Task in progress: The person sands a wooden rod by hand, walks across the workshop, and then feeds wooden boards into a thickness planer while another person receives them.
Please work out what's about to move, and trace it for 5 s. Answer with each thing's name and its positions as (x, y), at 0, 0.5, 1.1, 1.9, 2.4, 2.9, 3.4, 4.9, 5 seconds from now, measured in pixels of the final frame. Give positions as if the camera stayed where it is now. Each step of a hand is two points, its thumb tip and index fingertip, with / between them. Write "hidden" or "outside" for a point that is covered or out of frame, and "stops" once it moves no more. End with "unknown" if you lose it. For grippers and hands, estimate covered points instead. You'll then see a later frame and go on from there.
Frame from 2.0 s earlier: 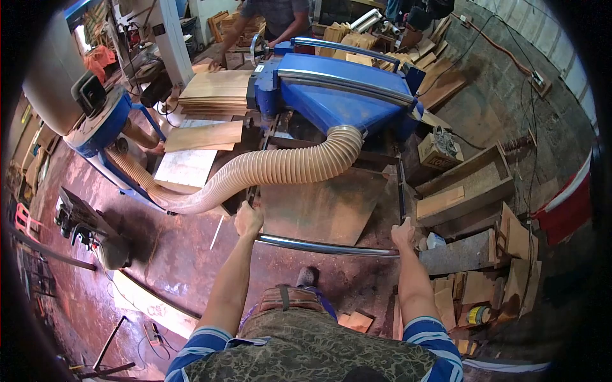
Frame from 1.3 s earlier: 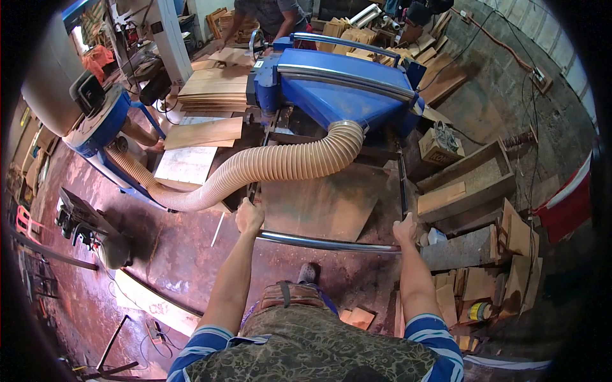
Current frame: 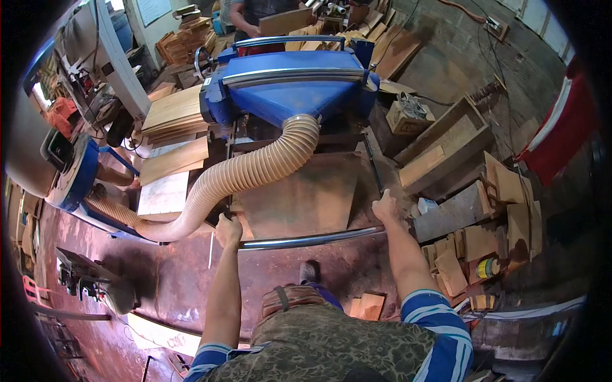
thin yellowish wooden board: hidden hidden hidden (334, 129) (336, 134) (344, 147) (355, 160) (342, 169) (343, 171)
left hand: (233, 217)/(225, 216) (232, 218)/(225, 218) (232, 218)/(224, 216) (234, 220)/(224, 214) (233, 219)/(224, 213) (235, 221)/(221, 215) (221, 230)/(220, 226) (201, 265)/(199, 263) (202, 265)/(200, 263)
right hand: (380, 203)/(388, 192) (380, 203)/(388, 192) (379, 201)/(386, 194) (335, 155)/(332, 163) (326, 148)/(321, 149) (331, 157)/(324, 154) (331, 174)/(328, 168) (329, 200)/(326, 200) (329, 202)/(326, 203)

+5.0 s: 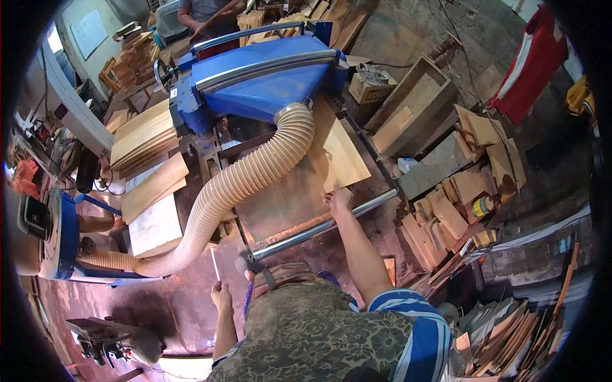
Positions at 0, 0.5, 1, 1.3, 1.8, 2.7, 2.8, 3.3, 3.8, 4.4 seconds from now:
thin yellowish wooden board: (337, 150) (339, 156) (410, 195) (398, 132) (170, 204) (156, 188) stops
left hand: (225, 285)/(221, 283) (235, 288)/(231, 285) (264, 255)/(261, 246) (286, 234)/(286, 206) (150, 220)/(154, 217) (179, 245)/(172, 241) (192, 247)/(182, 240) (257, 233)/(236, 219) stops
right hand: (335, 183)/(331, 184) (345, 197)/(340, 204) (455, 264)/(450, 259) (439, 276)/(451, 257) (215, 223)/(217, 219) (328, 215)/(333, 212) (341, 199)/(346, 195) (342, 193)/(344, 189) (341, 193)/(341, 190) (333, 176)/(332, 180)

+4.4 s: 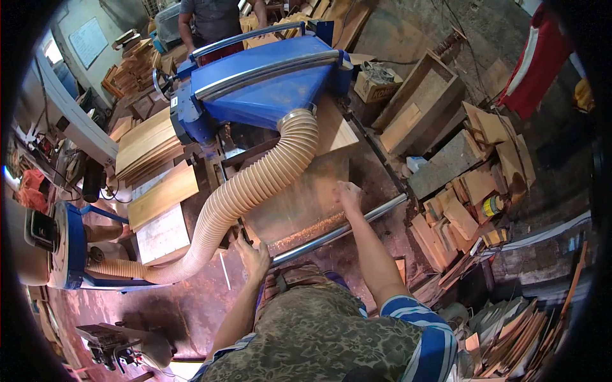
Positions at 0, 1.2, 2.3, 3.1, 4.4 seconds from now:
thin pale wooden board: (335, 129) (334, 147) (330, 183) (416, 127) (161, 197)
left hand: (260, 244)/(239, 232) (257, 242)/(240, 233) (259, 245)/(238, 233) (301, 255)/(298, 218) (220, 256)/(210, 249)
right hand: (341, 182)/(340, 186) (335, 175)/(330, 180) (358, 211)/(356, 215) (457, 282)/(470, 262) (348, 214)/(351, 211)

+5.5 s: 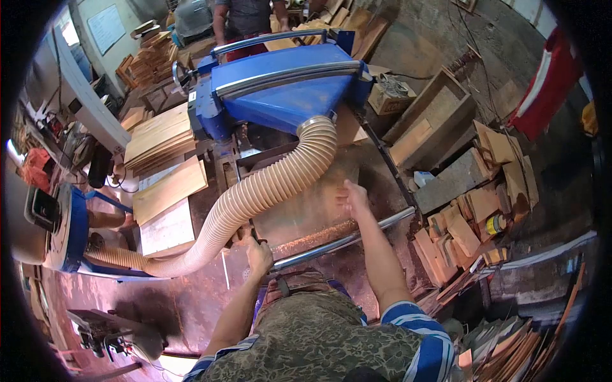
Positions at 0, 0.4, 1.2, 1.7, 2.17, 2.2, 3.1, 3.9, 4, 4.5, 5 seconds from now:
thin wooden board with small knots: (350, 126) (350, 138) (353, 150) (355, 156) (357, 156) (357, 156) (361, 167) (442, 169) (397, 144) (173, 201) (164, 194)
left hand: (261, 243)/(250, 229) (260, 243)/(247, 230) (260, 245)/(248, 233) (262, 244)/(248, 233) (262, 241)/(253, 236) (262, 242)/(253, 236) (260, 244)/(249, 230) (281, 249)/(271, 226) (268, 237)/(267, 211) (154, 216)/(156, 216) (170, 218)/(164, 224)
right hand: (345, 181)/(342, 186) (344, 153)/(339, 154) (352, 169)/(349, 167) (354, 179)/(353, 178) (358, 190)/(358, 190) (358, 191)/(358, 191) (372, 203)/(371, 205) (485, 288)/(486, 279) (465, 280)/(467, 267) (233, 222)/(236, 215) (292, 245)/(295, 241)

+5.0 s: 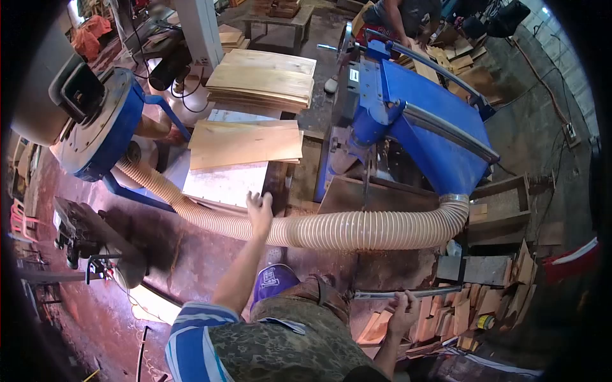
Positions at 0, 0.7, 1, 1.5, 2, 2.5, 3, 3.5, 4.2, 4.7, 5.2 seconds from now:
thin tan wooden board: hidden hidden hidden hidden (492, 313) (492, 313) (492, 313) (492, 313) (503, 315) (488, 316) (478, 319)
left hand: (270, 196)/(250, 192) (360, 271)/(356, 251) (360, 270)/(352, 252) stops
right hand: (405, 296)/(404, 291) (409, 284)/(410, 281) (409, 285)/(410, 282) (411, 286)/(411, 283) (412, 285)/(412, 281) (415, 286)/(415, 281) (429, 277)/(431, 271) (444, 271)/(437, 267) (445, 271)/(440, 270) (443, 278)/(440, 280) (435, 297)/(432, 295)

